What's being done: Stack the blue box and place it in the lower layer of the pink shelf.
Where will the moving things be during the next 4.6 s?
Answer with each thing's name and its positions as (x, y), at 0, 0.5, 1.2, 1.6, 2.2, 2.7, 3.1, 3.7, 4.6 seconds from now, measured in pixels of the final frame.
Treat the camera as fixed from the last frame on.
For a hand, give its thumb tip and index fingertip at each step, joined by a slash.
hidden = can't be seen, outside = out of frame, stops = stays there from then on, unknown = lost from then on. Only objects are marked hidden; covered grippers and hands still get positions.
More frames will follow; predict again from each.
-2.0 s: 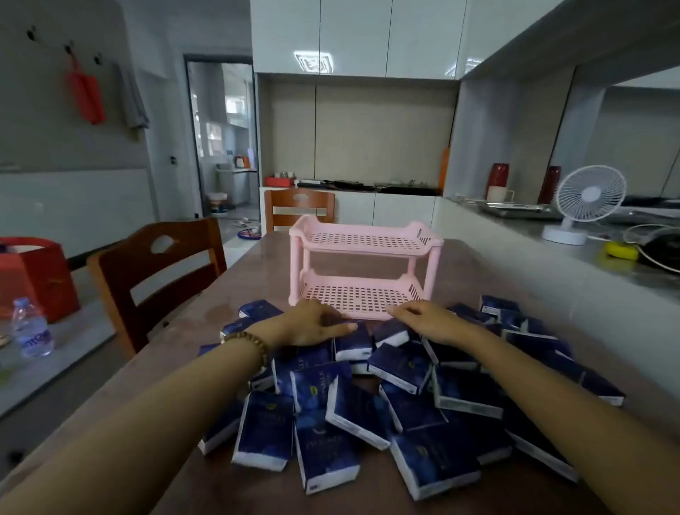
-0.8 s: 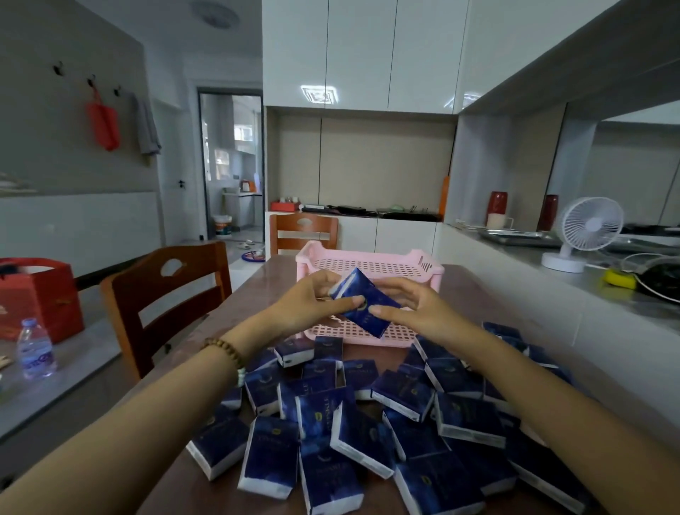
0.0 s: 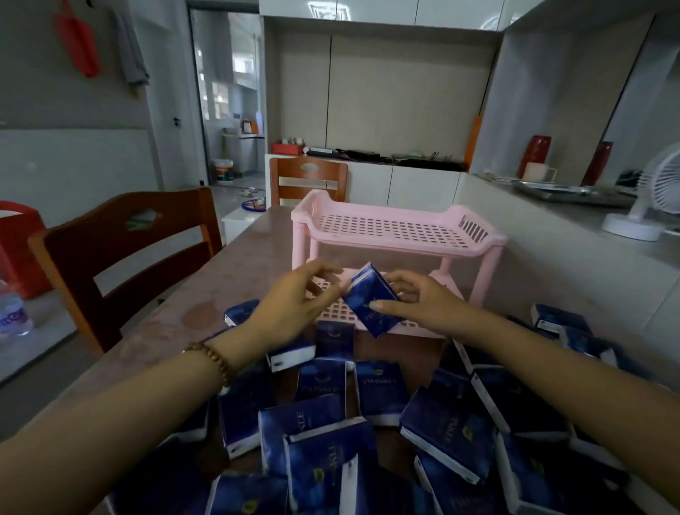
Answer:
blue tissue pack: (373, 303) (332, 283) (320, 273) (321, 275) (307, 276) stops
blue tissue pack: (359, 276) (343, 267) (332, 260) stops
blue tissue pack: (290, 351) (290, 351) (290, 351) (290, 351) (286, 346) (286, 341) (290, 341) (292, 310) (369, 266)
blue tissue pack: (335, 340) (335, 340) (335, 340) (335, 340) (333, 338) (335, 339) (340, 341) (329, 321) (358, 287)
left hand: (347, 280)/(347, 274) (308, 286)/(308, 279) (308, 287)/(306, 281) (309, 289)/(304, 280) (302, 347)/(287, 337) (303, 360)/(301, 319) (305, 357)/(300, 318) (283, 306)/(291, 315) (303, 287)/(284, 250)
right hand: (371, 303)/(372, 283) (335, 289)/(339, 272) (332, 288)/(336, 261) (338, 278)/(348, 249) (333, 342)/(333, 323) (331, 333)/(342, 326) (339, 339)/(350, 312) (332, 316)/(330, 296) (369, 288)/(375, 266)

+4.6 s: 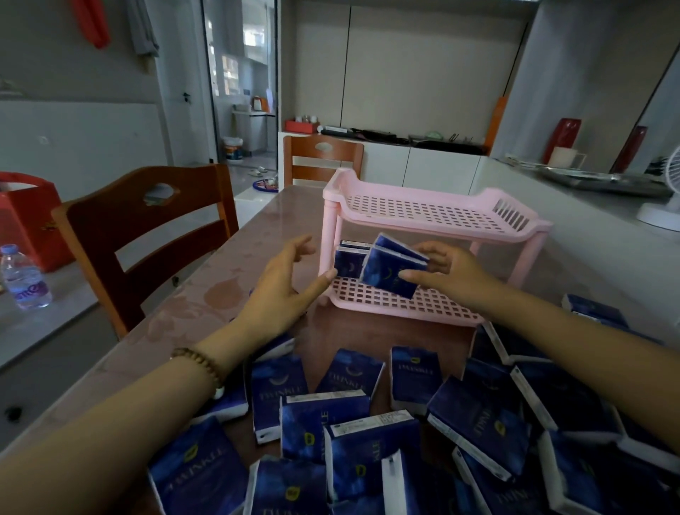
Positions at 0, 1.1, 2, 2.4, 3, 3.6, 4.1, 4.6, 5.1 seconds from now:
blue tissue pack: (402, 250) (357, 255) stops
blue tissue pack: (391, 272) (354, 275) (356, 267) stops
blue tissue pack: (264, 288) (264, 288) (288, 307) (301, 314) (320, 274) (361, 300) (377, 262) (361, 268) (361, 269)
blue tissue pack: (350, 375) (350, 375) (347, 355) (341, 347) (341, 299) (358, 325) (375, 283) (360, 288) (361, 289)
left hand: (333, 270)/(312, 230) (337, 298)/(327, 266) (296, 323)/(283, 283) (301, 300)/(305, 291) (325, 287)/(330, 270) (337, 326)/(336, 302) (356, 293)/(357, 261) (352, 287)/(350, 256) (354, 291)/(351, 255)
right hand: (400, 273)/(405, 250) (364, 275)/(377, 249) (346, 345)/(354, 331) (344, 357)/(336, 316) (343, 317)/(336, 285) (366, 330)/(363, 301) (380, 284)/(385, 261) (375, 244)/(385, 239) (358, 239)/(367, 237)

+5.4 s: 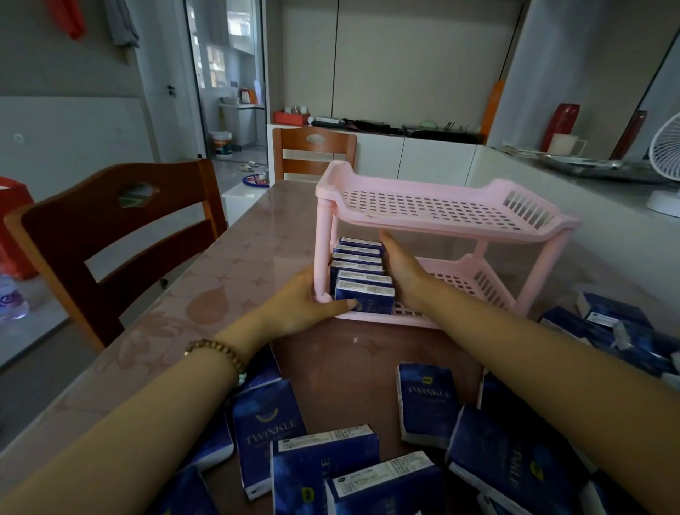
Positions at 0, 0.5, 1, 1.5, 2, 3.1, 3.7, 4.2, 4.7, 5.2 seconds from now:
blue tissue pack: (364, 278) (361, 276) (374, 294) stops
blue tissue pack: (364, 297) (362, 296) (363, 296) (375, 310) stops
blue tissue pack: (319, 462) (319, 462) (319, 462) (319, 462) (322, 402) (360, 312) (437, 252) (414, 248) (406, 245) (412, 249)
blue tissue pack: (384, 485) (384, 485) (384, 485) (384, 485) (373, 423) (364, 345) (432, 276) (411, 268) (405, 265) (421, 270)
left hand: (354, 301)/(352, 258) (352, 301)/(352, 262) (347, 299)/(337, 253) (312, 427)/(322, 383) (323, 386)/(332, 386) (345, 353)/(352, 290) (387, 331)/(382, 270) (387, 333)/(379, 271) (389, 332)/(378, 274) (385, 358)/(389, 299)
right hand: (377, 230)/(358, 247) (361, 244)/(357, 250) (364, 255)/(368, 243) (364, 458)/(321, 389) (374, 426)/(347, 382) (365, 358)/(367, 314) (427, 283)/(433, 251) (408, 273)/(411, 249) (402, 267)/(403, 228) (422, 346)/(404, 334)

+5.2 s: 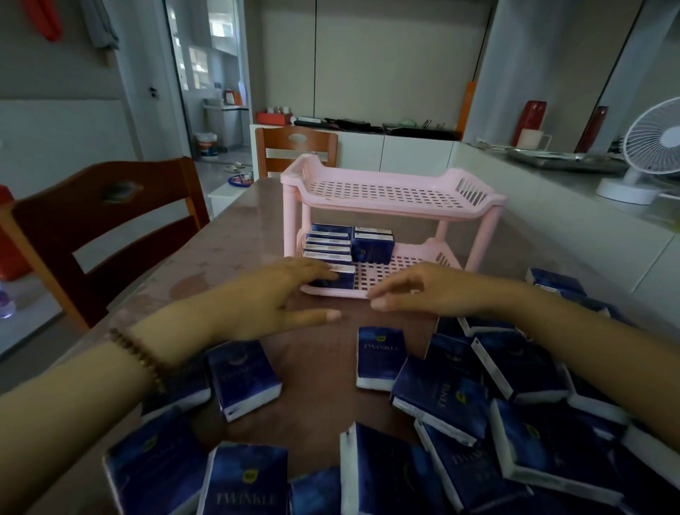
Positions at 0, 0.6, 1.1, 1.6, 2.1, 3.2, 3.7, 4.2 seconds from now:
blue tissue pack: (230, 326) (244, 334) (285, 312) (369, 270) (396, 251) (374, 244) stops
blue tissue pack: (381, 357) (356, 335) (355, 280) (366, 295) (390, 275) (375, 262) (374, 273) (373, 290)
blue tissue pack: (178, 389) (178, 389) (178, 389) (178, 389) (178, 389) (178, 389) (178, 389) (170, 377)
blue tissue pack: (243, 378) (243, 378) (243, 378) (243, 378) (243, 378) (243, 378) (243, 378) (305, 397)
left hand: (339, 315)/(348, 270) (267, 368)/(256, 284) (295, 293)/(287, 313) (354, 295)/(354, 271) (355, 249)/(354, 222) (358, 293)/(346, 256) (313, 309)/(315, 273) (207, 390)/(194, 346)
right hand: (373, 307)/(362, 300) (348, 364)/(335, 316) (360, 290)/(356, 274) (370, 294)/(369, 260) (394, 279)/(391, 250) (376, 258)/(386, 226) (347, 306)/(341, 283) (307, 403)/(295, 364)

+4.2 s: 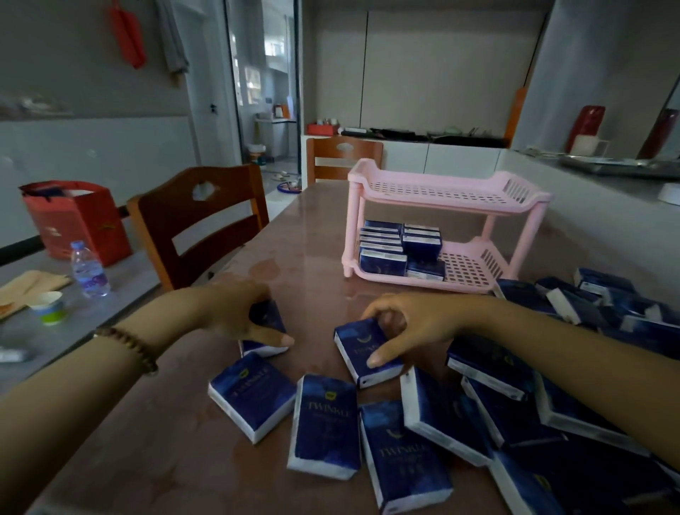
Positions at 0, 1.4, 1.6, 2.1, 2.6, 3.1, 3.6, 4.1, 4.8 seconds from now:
blue tissue pack: (426, 270) (423, 269) (426, 261) (422, 254) (420, 255) (420, 257) (422, 250) (424, 243) (424, 243)
blue tissue pack: (263, 327) (389, 277) (389, 277) (390, 277) (394, 278) (393, 276) (434, 233) (426, 250) (426, 250)
blue tissue pack: (368, 351) (404, 301) (404, 300) (404, 301) (406, 301) (406, 299) (439, 254) (428, 266) (428, 266)
left hand: (287, 343)/(273, 312) (389, 302)/(392, 272) (388, 301)/(394, 270) (387, 302)/(390, 271) (392, 303)/(395, 273) (390, 301)/(389, 269) (421, 252)/(417, 216) (404, 287)/(394, 244) (425, 288)/(422, 282)
right hand: (369, 358)/(356, 330) (427, 273)/(427, 258) (433, 255)/(431, 256) (433, 236)/(443, 246) (426, 252)/(438, 249) (431, 245)/(445, 243) (441, 261)/(437, 235) (427, 270)/(431, 233) (448, 281)/(431, 266)

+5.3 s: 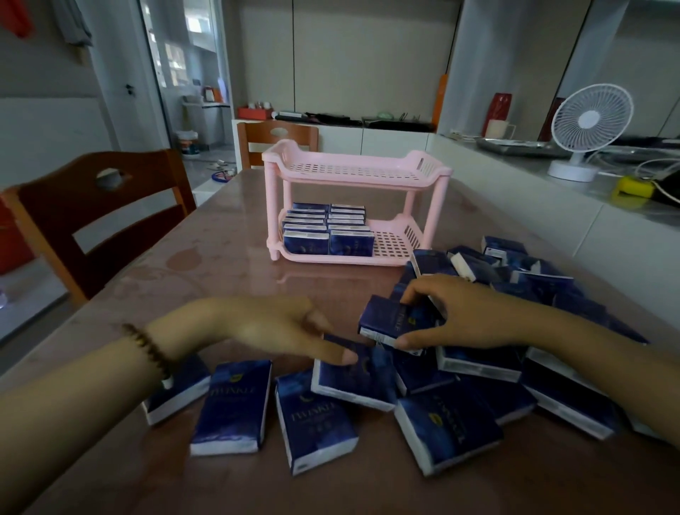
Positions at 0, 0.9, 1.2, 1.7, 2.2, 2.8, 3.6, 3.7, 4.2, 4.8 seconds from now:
blue tissue pack: (356, 373) (325, 255) (336, 275) (369, 220) (391, 207) (387, 210) (385, 210) (387, 209) stops
blue tissue pack: (394, 323) (340, 276) (341, 300) (374, 244) (398, 223) (384, 227) (383, 228) (383, 227) (391, 224) (391, 224)
left hand: (355, 360)/(339, 366) (327, 283)/(332, 254) (338, 299)/(342, 273) (370, 235)/(372, 216) (395, 213)/(391, 214) (388, 222)/(385, 206) (390, 220)/(384, 200) (390, 212)/(381, 193) (413, 238)/(397, 232) (408, 307)/(392, 298)
right hand: (396, 342)/(396, 312) (343, 289)/(334, 250) (344, 316)/(339, 279) (439, 222)/(433, 210) (446, 221)/(431, 203) (447, 222)/(424, 210) (445, 221)/(424, 211) (445, 221)/(426, 212) (448, 234)/(439, 240) (475, 279)/(465, 265)

